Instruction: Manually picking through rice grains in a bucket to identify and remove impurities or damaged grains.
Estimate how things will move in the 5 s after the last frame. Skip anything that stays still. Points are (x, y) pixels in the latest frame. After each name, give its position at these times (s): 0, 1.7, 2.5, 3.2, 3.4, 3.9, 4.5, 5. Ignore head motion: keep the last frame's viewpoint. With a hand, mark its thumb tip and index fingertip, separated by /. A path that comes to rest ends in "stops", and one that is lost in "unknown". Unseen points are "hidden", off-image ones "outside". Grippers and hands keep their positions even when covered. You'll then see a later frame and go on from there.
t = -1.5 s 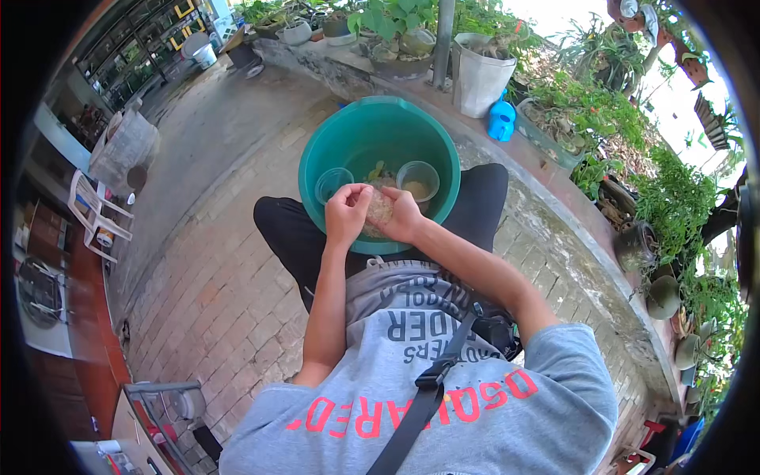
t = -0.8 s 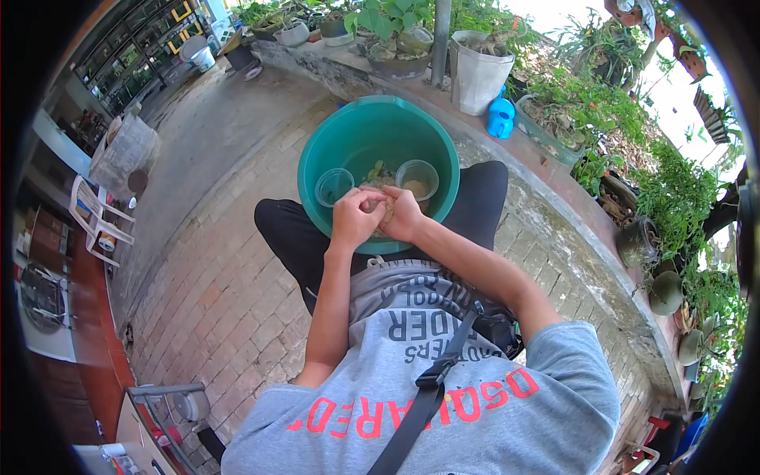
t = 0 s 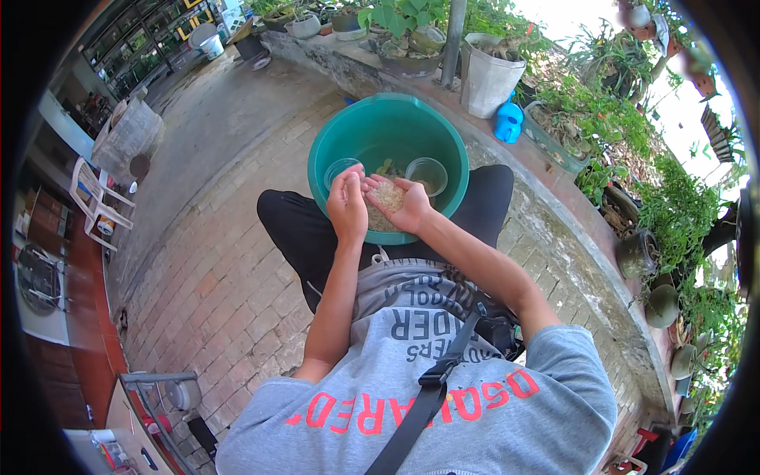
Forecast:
left hand: (353, 173)/(360, 166) (366, 167)/(375, 151) (369, 169)/(382, 147) (364, 170)/(374, 150) (363, 171)/(378, 151) (367, 173)/(380, 149) (362, 172)/(379, 149) (370, 173)/(382, 151)
right hand: (395, 178)/(371, 174) (396, 135)/(374, 155) (402, 141)/(367, 137) (437, 131)/(425, 119) (419, 145)/(409, 122) (399, 183)/(395, 177) (394, 184)/(393, 177) (366, 158)/(366, 155)

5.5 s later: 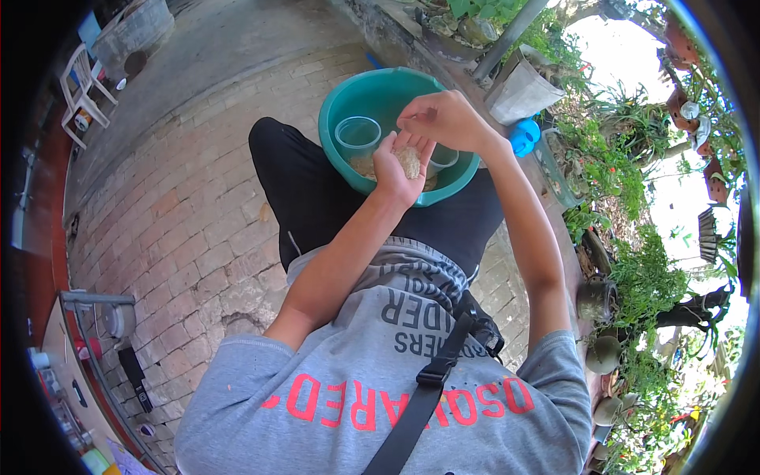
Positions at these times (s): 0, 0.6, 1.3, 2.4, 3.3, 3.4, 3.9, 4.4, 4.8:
left hand: (393, 133)/(416, 117) (394, 135)/(419, 121) (390, 136)/(412, 121) (394, 134)/(415, 119) (391, 138)/(411, 122) (392, 137)/(410, 121) (391, 135)/(415, 119) (391, 136)/(406, 125) (389, 138)/(404, 127)
right hand: (405, 125)/(404, 123) (386, 95)/(382, 87) (413, 152)/(402, 150) (400, 119)/(394, 112) (412, 149)/(404, 148) (408, 138)/(402, 137) (378, 116)/(379, 111) (399, 157)/(403, 143) (400, 159)/(401, 144)

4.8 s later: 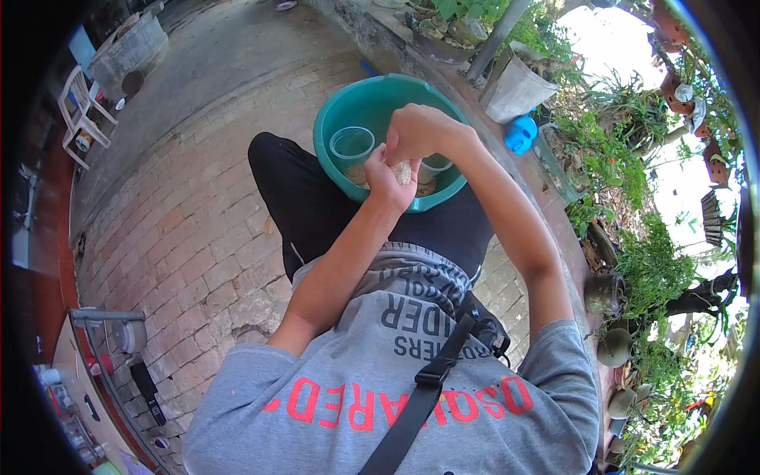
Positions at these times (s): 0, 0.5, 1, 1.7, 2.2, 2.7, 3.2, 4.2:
right hand: (395, 165)/(395, 150) (409, 154)/(408, 150) (406, 148)/(401, 139) (394, 132)/(391, 124) (392, 160)/(394, 146) (397, 148)/(402, 137) (375, 120)/(377, 112) (391, 159)/(390, 145)

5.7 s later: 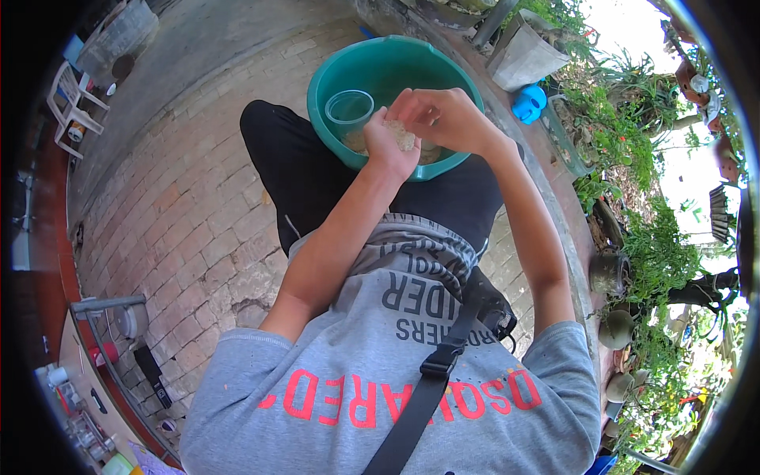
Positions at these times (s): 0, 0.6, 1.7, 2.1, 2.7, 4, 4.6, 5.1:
right hand: (411, 127)/(407, 116) (413, 129)/(404, 116) (403, 107)/(400, 93) (392, 87)/(388, 72) (409, 120)/(402, 111) (404, 120)/(399, 111) (400, 131)/(398, 124) (400, 112)/(395, 103)

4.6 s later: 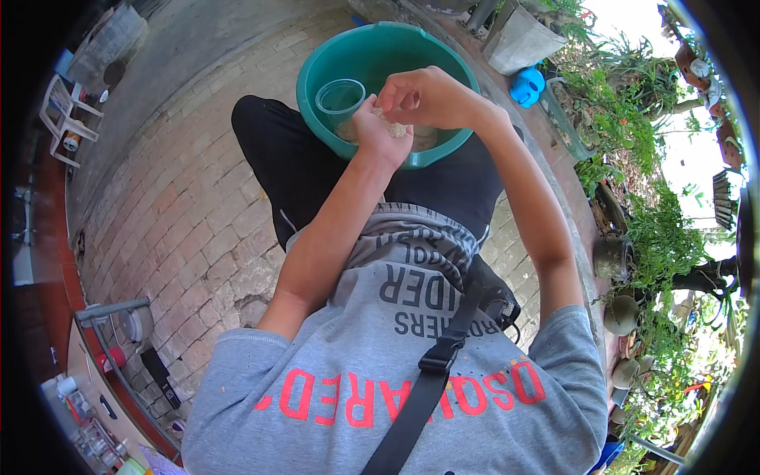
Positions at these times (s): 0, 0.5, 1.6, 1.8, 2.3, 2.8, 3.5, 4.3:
right hand: (392, 118)/(390, 110) (392, 98)/(386, 89) (391, 109)/(388, 98) (392, 107)/(387, 95) (391, 102)/(390, 92) (391, 91)/(389, 83) (379, 106)/(375, 93) (370, 93)/(365, 78)

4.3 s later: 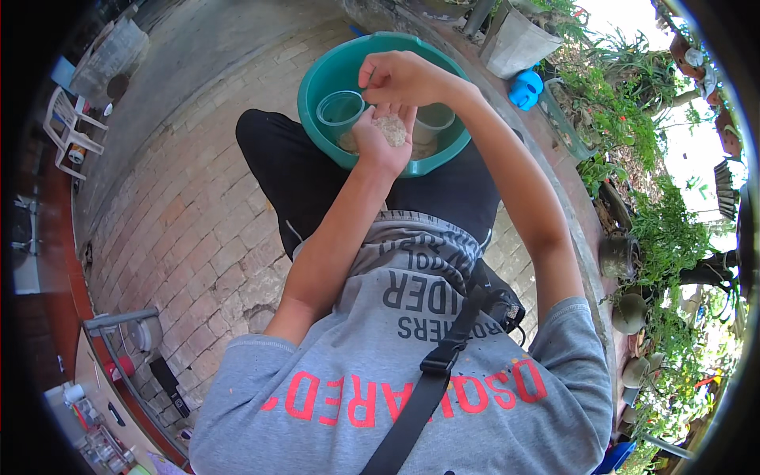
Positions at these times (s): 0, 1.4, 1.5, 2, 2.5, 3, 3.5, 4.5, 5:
right hand: (370, 103)/(365, 89) (401, 114)/(398, 106) (405, 113)/(400, 104) (399, 118)/(397, 108) (399, 115)/(398, 109) (396, 117)/(395, 106) (365, 78)/(362, 65) (402, 124)/(403, 118) (403, 130)/(407, 120)

